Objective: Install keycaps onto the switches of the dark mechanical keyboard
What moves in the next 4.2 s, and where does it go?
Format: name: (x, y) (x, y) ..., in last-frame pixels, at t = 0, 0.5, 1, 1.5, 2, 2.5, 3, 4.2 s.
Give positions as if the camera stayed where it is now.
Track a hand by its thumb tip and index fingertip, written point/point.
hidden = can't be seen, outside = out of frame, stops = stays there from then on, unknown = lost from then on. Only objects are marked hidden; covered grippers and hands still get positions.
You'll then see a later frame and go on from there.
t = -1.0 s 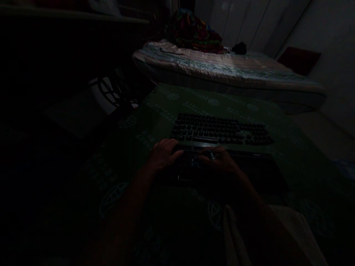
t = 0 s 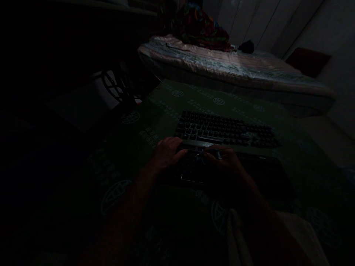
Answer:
small blue and silver keyboard tool: (210, 154) (215, 155) (214, 153) (216, 153) (217, 153) (214, 155) (212, 159) (216, 158)
right hand: (205, 155)/(205, 156) (209, 154)/(210, 157) (208, 152)/(208, 153) (212, 151)/(211, 152) (212, 152)/(212, 153) (209, 155)/(209, 156) (207, 159)/(206, 161) (209, 162)/(209, 163)

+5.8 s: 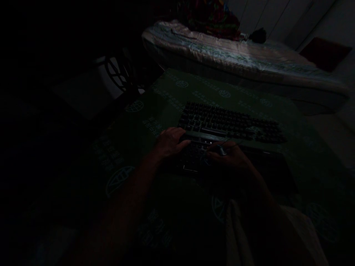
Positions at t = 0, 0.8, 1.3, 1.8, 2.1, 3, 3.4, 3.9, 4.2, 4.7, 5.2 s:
small blue and silver keyboard tool: (215, 152) (220, 152) (215, 152) (216, 157) (217, 156) (211, 157) (208, 158) (204, 159) (203, 159) (195, 161) (200, 161)
right hand: (208, 154)/(208, 157) (210, 154)/(211, 157) (209, 155)/(209, 157) (208, 161)/(210, 164) (209, 161)/(210, 163) (201, 160)/(202, 161) (198, 161)/(199, 163) (194, 161)/(194, 162) (192, 161)/(191, 163) (189, 163)/(187, 165) (192, 163)/(191, 164)

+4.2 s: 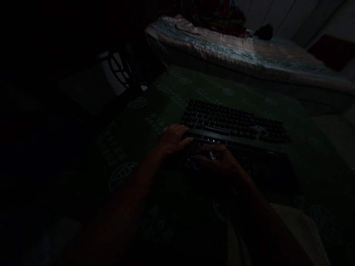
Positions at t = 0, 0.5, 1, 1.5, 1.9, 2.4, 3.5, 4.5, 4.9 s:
small blue and silver keyboard tool: (205, 157) (197, 159) (202, 158) (211, 157) (213, 155) (219, 150) (229, 161) (225, 156) (231, 156)
right hand: (193, 158)/(193, 160) (190, 160)/(188, 162) (194, 160)/(193, 162) (203, 161)/(203, 163) (205, 160)/(205, 162) (207, 156)/(209, 155) (217, 163)/(216, 163) (214, 156)/(213, 156) (220, 156)/(220, 157)

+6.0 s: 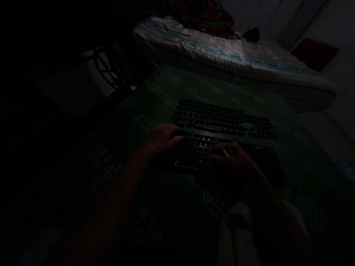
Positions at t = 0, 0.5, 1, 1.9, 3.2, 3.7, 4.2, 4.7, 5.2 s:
small blue and silver keyboard tool: (219, 155) (216, 153) (220, 148) (220, 144) (224, 144) (229, 141) (227, 143) (227, 143) (232, 142)
right hand: (208, 159)/(208, 159) (206, 154)/(207, 154) (209, 149)/(210, 150) (212, 144)/(213, 145) (214, 142)/(215, 143) (219, 141)/(220, 142) (220, 143)/(222, 143) (218, 141)/(218, 141) (222, 142)/(224, 143)

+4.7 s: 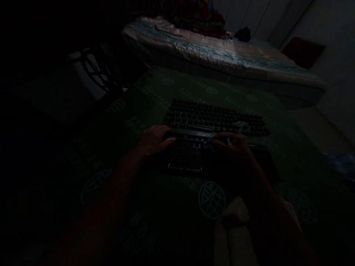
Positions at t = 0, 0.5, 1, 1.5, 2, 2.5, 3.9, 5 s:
small blue and silver keyboard tool: (220, 143) (225, 142) (220, 145) (222, 147) (226, 145) (218, 146) (228, 156) (218, 154)
right hand: (210, 142)/(212, 142) (214, 142)/(217, 143) (214, 146)/(215, 145) (211, 150)/(212, 149) (216, 149)/(217, 148) (210, 152)/(210, 149) (216, 157)/(215, 155) (209, 160)/(207, 157)

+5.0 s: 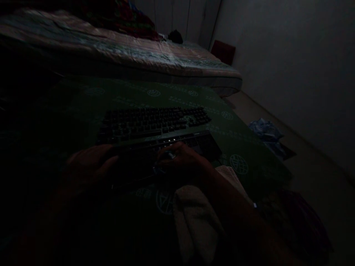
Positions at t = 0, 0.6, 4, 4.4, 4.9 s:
small blue and silver keyboard tool: (165, 158) (164, 159) (170, 149) (167, 147) (176, 146)
left hand: (114, 156)/(115, 149) (115, 154)/(114, 149) (105, 155)/(102, 147) (115, 153)/(108, 147) (116, 157)/(109, 151)
right hand: (157, 167)/(155, 165) (158, 167)/(156, 166) (163, 149)/(164, 148) (162, 147)/(163, 146) (167, 148)/(168, 148)

